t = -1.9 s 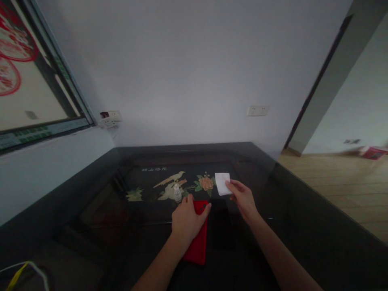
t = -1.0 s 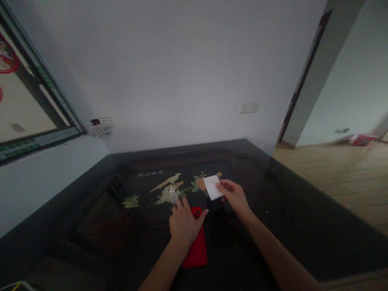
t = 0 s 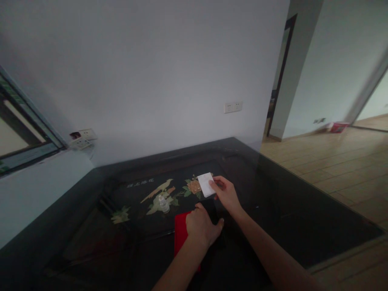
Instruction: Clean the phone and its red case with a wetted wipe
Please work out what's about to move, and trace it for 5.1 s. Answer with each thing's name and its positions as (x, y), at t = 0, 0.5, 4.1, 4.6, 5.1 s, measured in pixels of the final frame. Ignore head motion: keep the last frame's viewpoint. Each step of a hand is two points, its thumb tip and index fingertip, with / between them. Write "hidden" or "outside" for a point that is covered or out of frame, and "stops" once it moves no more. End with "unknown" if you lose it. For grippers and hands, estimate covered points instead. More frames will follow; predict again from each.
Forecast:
white folded wipe: (207, 184) (207, 185) (203, 187) (192, 203) (200, 237)
black smartphone: (212, 225) (211, 225) hidden hidden (187, 212)
right hand: (210, 182)/(210, 182) (210, 182)/(210, 182) (205, 187)/(206, 185) (196, 204)/(195, 203) (198, 227)/(198, 226)

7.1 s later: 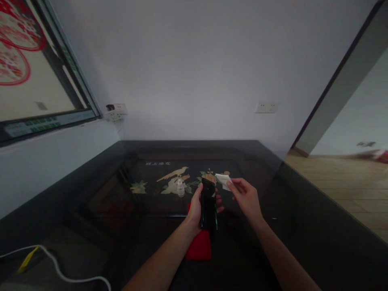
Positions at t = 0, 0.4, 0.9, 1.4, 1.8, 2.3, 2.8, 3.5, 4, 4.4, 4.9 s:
white folded wipe: (224, 181) (211, 191) (216, 238) (221, 182) (214, 218) (227, 195) (218, 226) (218, 221) (220, 240) (226, 231) (226, 244)
black smartphone: (209, 205) (210, 209) (208, 206) (211, 207) (208, 201) (209, 203) (211, 205) (211, 205) (214, 211) (214, 209) (213, 212)
right hand: (228, 183)/(228, 182) (215, 198)/(214, 197) (216, 231)/(214, 228) (225, 185)/(226, 184) (214, 222)/(215, 218) (233, 194)/(234, 194) (230, 233)/(219, 230) (230, 233)/(219, 229) (231, 246)/(222, 245) (240, 246)/(229, 241) (237, 252)/(228, 251)

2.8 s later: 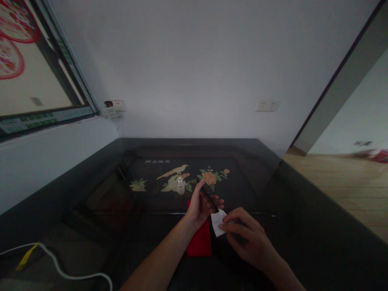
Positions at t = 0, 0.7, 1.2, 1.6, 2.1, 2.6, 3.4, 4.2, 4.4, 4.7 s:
white folded wipe: (219, 223) (218, 219) (220, 237) (226, 229) (225, 242) (245, 207) (234, 199) (229, 201) stops
black smartphone: (211, 202) (212, 203) (214, 208) (215, 206) (213, 209) (210, 208) (217, 215) (227, 223) stops
left hand: (202, 181)/(211, 190) (204, 182)/(212, 192) (202, 182)/(210, 190) (207, 183)/(213, 193) (207, 182)/(212, 190) (217, 187)/(211, 189) (218, 192)/(214, 193) (226, 202)/(218, 196) (228, 205)/(219, 196) (221, 201)/(218, 197)
right hand: (230, 230)/(219, 227) (231, 230)/(220, 226) (231, 243)/(222, 242) (241, 243)/(230, 238) (237, 249)/(228, 247) (241, 193)/(242, 199) (233, 190)/(230, 190) (227, 195)/(227, 194) stops

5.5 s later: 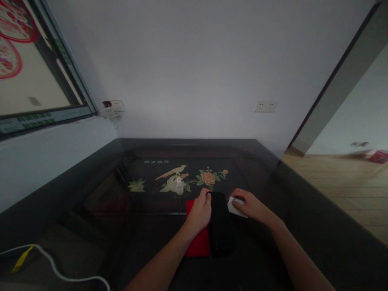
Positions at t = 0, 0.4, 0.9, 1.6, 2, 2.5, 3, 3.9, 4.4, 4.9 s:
black smartphone: (221, 221) (220, 219) (222, 217) (229, 208) (229, 207) (227, 208) (222, 203) (217, 206) (214, 203) (212, 202)
red phone case: (198, 229) (198, 229) (198, 229) (197, 227) (196, 227) (215, 216) (218, 214) (217, 213) (213, 205) (212, 204)
left hand: (209, 193)/(214, 196) (209, 192)/(214, 193) (209, 189)/(213, 194) (190, 202)/(183, 202) (191, 204)/(188, 207) (207, 194)/(209, 196) (213, 191)/(214, 195) (215, 188)/(217, 189) (209, 187)/(208, 183) (202, 180)/(205, 185)
right hand: (233, 201)/(229, 200) (227, 190)/(223, 191) (223, 198)/(222, 206) (226, 189)/(225, 197) (227, 189)/(226, 196) (226, 189)/(226, 196) (226, 195)/(222, 190) (221, 204)/(221, 192) (222, 197)/(218, 196) (218, 214)/(211, 209)

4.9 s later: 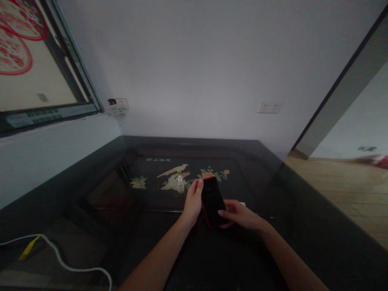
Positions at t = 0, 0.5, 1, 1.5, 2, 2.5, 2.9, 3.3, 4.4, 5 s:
black smartphone: (213, 201) (210, 207) (211, 208) (210, 202) (210, 199) (208, 213) (208, 215) (210, 217) stops
red phone case: (212, 203) (211, 207) (211, 208) (210, 202) (210, 199) (208, 213) (208, 216) (210, 218) stops
left hand: (203, 179)/(206, 184) (210, 182)/(209, 183) (211, 184)/(209, 184) (205, 179)/(201, 178) (208, 185)/(200, 182) (219, 200)/(206, 186) (218, 205)/(206, 190) (215, 207)/(205, 194) (216, 201)/(208, 194) (204, 185)/(204, 191)
right hand: (219, 214)/(211, 208) (219, 217)/(211, 214) (219, 218)/(211, 218) (223, 221)/(213, 215) (221, 217)/(213, 211) (227, 191)/(224, 196) stops

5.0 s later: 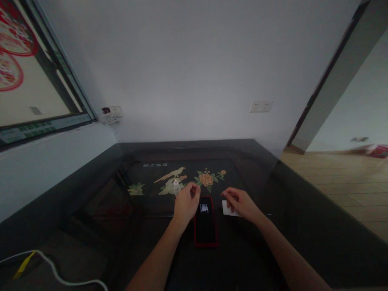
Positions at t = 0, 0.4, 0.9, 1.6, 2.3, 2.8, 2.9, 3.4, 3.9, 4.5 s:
left hand: (200, 187)/(200, 193) (200, 188)/(199, 194) (199, 189)/(199, 194) (200, 191)/(199, 196) (201, 197)/(196, 198) (208, 201)/(197, 197) (212, 205)/(198, 197) (215, 213)/(200, 200) stops

